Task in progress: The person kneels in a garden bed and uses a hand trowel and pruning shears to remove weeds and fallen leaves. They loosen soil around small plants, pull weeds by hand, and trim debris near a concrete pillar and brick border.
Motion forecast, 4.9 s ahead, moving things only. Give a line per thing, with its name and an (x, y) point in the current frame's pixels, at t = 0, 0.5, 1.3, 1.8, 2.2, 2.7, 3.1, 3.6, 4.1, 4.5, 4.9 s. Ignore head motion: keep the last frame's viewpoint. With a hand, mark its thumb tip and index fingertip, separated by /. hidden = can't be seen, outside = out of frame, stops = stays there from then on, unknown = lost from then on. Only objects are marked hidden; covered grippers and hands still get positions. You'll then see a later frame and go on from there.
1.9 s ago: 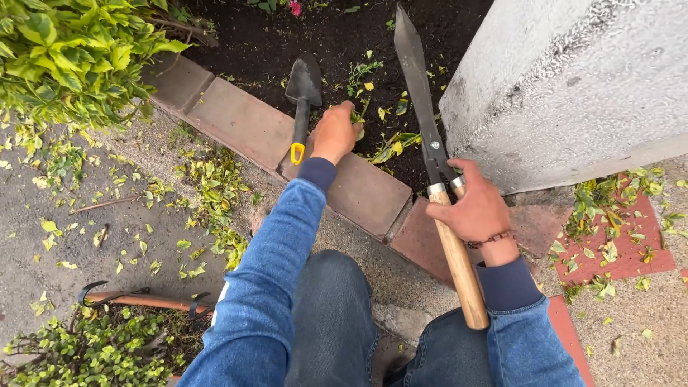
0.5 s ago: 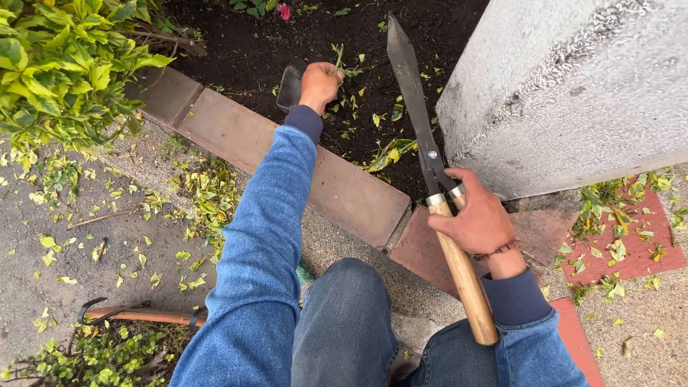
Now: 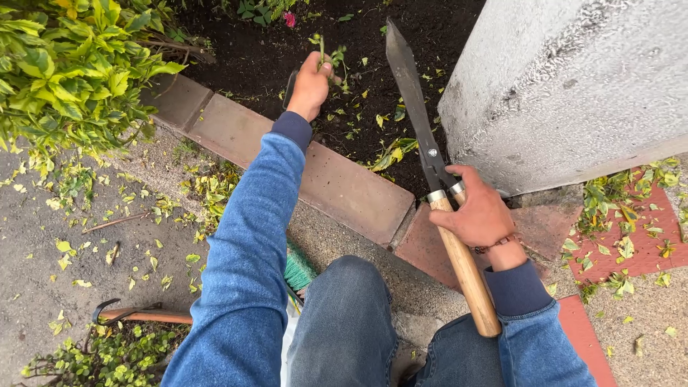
hedge shears with wooden handles: (435, 163) (435, 163) (443, 164) (449, 161) (449, 161) (448, 160) (451, 160) (442, 162) (427, 166) (424, 173) (432, 169)
black hand trowel with yellow handle tip: (288, 101) (288, 101) (288, 101) (288, 101) (288, 101) (288, 101) (288, 101) (288, 101) (288, 101) (288, 101) (300, 111)
bunch of green weeds and leafy clippings: (329, 61) (335, 59) (384, 114) (393, 124) (413, 137) (370, 88) (400, 91) (351, 84) (231, 183) (213, 191) hidden
left hand: (329, 72)/(335, 75) (342, 71)/(332, 70) (375, 122)/(377, 117) (390, 135)/(388, 121) (412, 149)/(416, 135) (370, 90)/(367, 91) (394, 107)/(396, 90) (358, 99)/(354, 99) (233, 177)/(230, 172) (199, 159)/(170, 170) (306, 140)/(285, 108)
right hand: (434, 216)/(448, 171) (430, 215)/(447, 171) (425, 213)/(454, 172) (434, 208)/(459, 168) (435, 209)/(461, 167) (444, 211)/(458, 168) (447, 211)/(460, 171) (433, 214)/(452, 172) (415, 219)/(441, 173) (414, 227)/(440, 179) (420, 222)/(446, 175)

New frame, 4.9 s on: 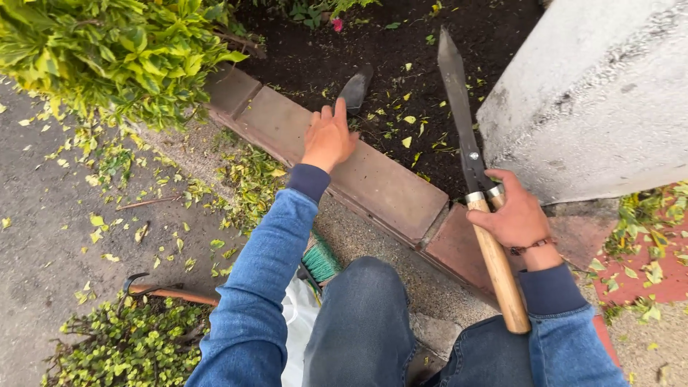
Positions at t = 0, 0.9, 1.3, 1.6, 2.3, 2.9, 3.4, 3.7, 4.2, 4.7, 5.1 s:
hedge shears with wooden handles: (475, 167) (493, 163) (499, 159) (499, 158) (500, 159) (512, 166) (505, 160) (505, 163) (511, 154) (503, 163) (508, 158)
black hand trowel with yellow handle tip: (348, 104) (387, 113) (330, 74) (343, 85) (403, 102) (316, 82) (386, 122) (381, 121) (359, 107) (338, 112) (402, 131)
left hand: (353, 130)/(338, 99) (380, 128)/(392, 114) (333, 90)/(330, 67) (347, 99)/(344, 93) (403, 109)/(399, 99) (316, 92)/(321, 74) (383, 137)/(382, 120) (371, 138)/(384, 117) (365, 132)/(361, 111) (336, 128)/(338, 106) (400, 146)/(395, 125)
right hand: (460, 216)/(487, 175) (475, 209)/(503, 171) (477, 208)/(508, 168) (478, 210)/(507, 166) (479, 209)/(507, 168) (489, 210)/(519, 174) (487, 207)/(513, 168) (490, 211)/(512, 171) (494, 208)/(515, 165) stops

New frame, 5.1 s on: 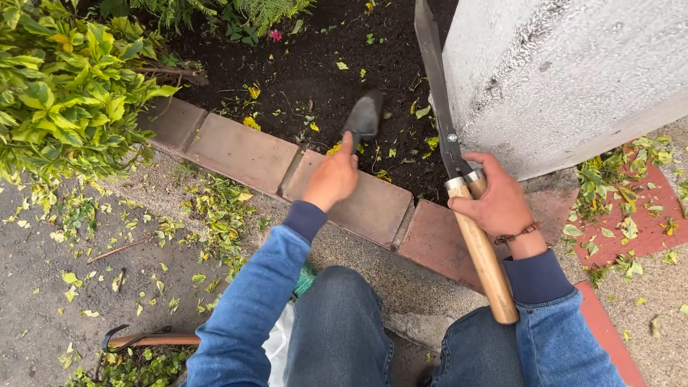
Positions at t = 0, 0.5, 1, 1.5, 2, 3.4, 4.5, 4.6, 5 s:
hedge shears with wooden handles: (454, 149) (468, 148) (459, 152) (479, 157) (487, 160) (473, 161) (534, 181) (546, 179) (559, 182)
black hand trowel with yellow handle tip: (354, 135) (387, 134) (377, 126) (416, 191) (381, 156) (452, 221) (432, 163) (430, 162) (428, 149)
left hand: (346, 155)/(339, 134) (379, 160)/(380, 137) (366, 152)/(371, 130) (400, 218)/(399, 196) (367, 177)/(368, 157) (440, 240)/(433, 214) (399, 160)/(421, 147) (397, 160)/(420, 147) (388, 144)/(416, 134)
right hand: (449, 204)/(462, 155) (463, 205)/(478, 154) (458, 216)/(475, 159) (487, 223)/(495, 165) (491, 225)/(498, 163) (484, 226)/(491, 163) (573, 237)/(553, 175) (585, 238)/(566, 174) (607, 242)/(583, 176)

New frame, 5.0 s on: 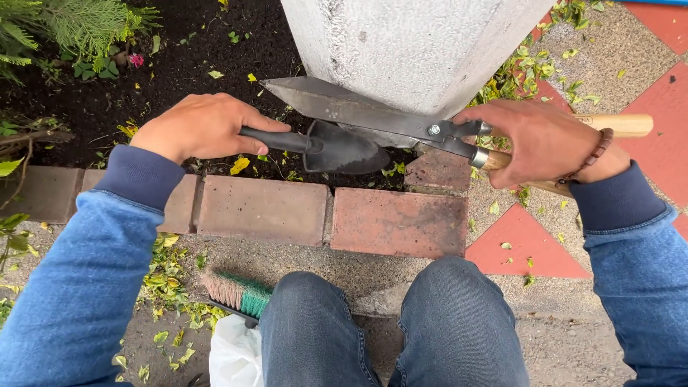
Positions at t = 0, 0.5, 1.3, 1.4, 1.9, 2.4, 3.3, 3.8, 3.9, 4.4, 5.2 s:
hedge shears with wooden handles: (444, 133) (445, 133) (378, 212) stops
black hand trowel with yellow handle tip: (305, 144) (267, 144) (253, 143) stops
left hand: (263, 152)/(291, 131) (236, 153)/(242, 130) (368, 167)/(372, 162) (375, 160)/(377, 162) (385, 167)/(383, 150) (388, 163)/(392, 148) (367, 159)/(372, 154) (381, 169)/(386, 169) (376, 160)/(382, 164) (358, 153)/(361, 153) (361, 165)/(365, 165)
right hand: (496, 180)/(459, 123) (490, 177)/(458, 127) (424, 166)/(421, 158) (423, 158)/(425, 156) (411, 150)/(421, 164) (435, 138)/(433, 135) (414, 158)/(403, 167) (403, 159)/(397, 164) (403, 159)/(395, 162) (400, 165)/(400, 168) (417, 151)/(411, 152)

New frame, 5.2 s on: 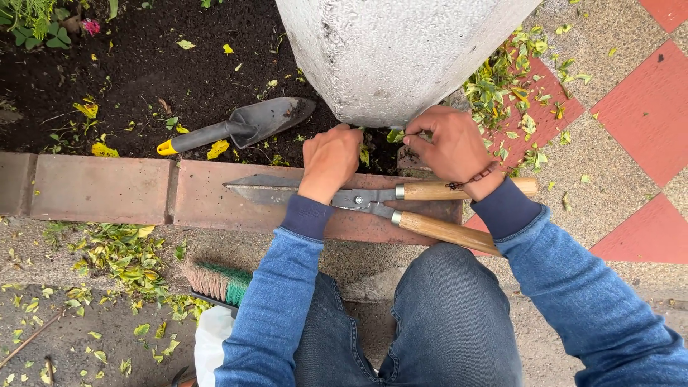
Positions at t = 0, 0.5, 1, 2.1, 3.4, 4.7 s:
black hand trowel with yellow handle tip: (231, 128) (231, 128) (231, 128) (230, 131) (159, 115) (149, 118)
left hand: (351, 150)/(355, 151) (354, 142)/(366, 127) (348, 149)/(362, 146) (195, 153)/(196, 133) (100, 122)/(114, 117) (119, 141)/(125, 120)
right hand: (412, 137)/(406, 137) (406, 143)/(409, 142) (494, 128)/(498, 101) (413, 147)/(403, 139) (375, 179)/(375, 171) (372, 196)/(373, 185)

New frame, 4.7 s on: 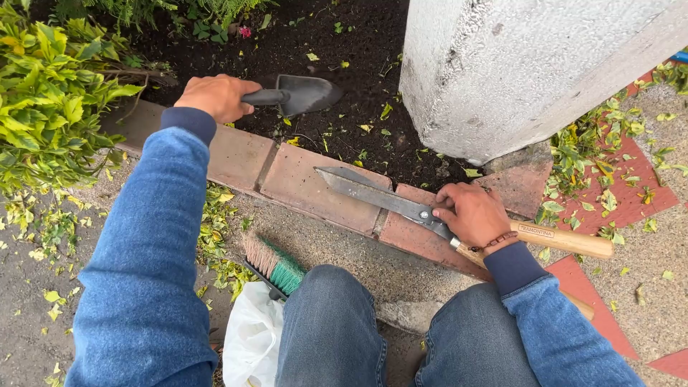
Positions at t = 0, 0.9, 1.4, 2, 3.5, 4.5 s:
black hand trowel with yellow handle tip: (279, 97) (288, 94) (244, 78) (340, 72) (286, 17) (294, 10)
left hand: (254, 108)/(260, 95) (269, 112)/(276, 94) (239, 98)/(240, 76) (326, 90)/(334, 70) (285, 51)/(277, 26) (291, 46)/(283, 20)
right hand: (437, 211)/(439, 202) (376, 227)/(382, 178) (376, 213)/(380, 181) (374, 209)/(381, 183) (379, 216)/(384, 187) (380, 216)/(384, 188)

